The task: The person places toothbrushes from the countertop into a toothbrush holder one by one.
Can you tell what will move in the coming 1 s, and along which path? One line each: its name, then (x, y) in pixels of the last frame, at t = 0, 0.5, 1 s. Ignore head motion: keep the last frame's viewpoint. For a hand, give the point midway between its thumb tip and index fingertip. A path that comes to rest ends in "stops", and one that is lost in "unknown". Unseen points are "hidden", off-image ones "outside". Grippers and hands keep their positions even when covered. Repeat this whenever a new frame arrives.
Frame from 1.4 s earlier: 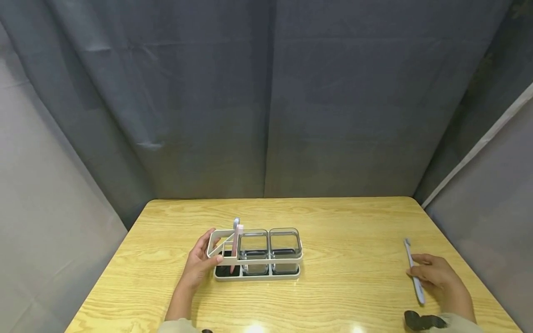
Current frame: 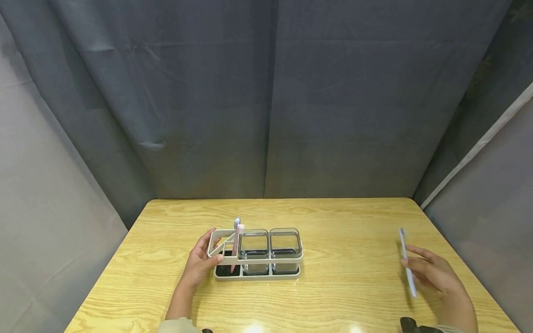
light blue toothbrush: (407, 264) (389, 254) (365, 248)
right hand: (406, 250) (390, 241) (369, 237)

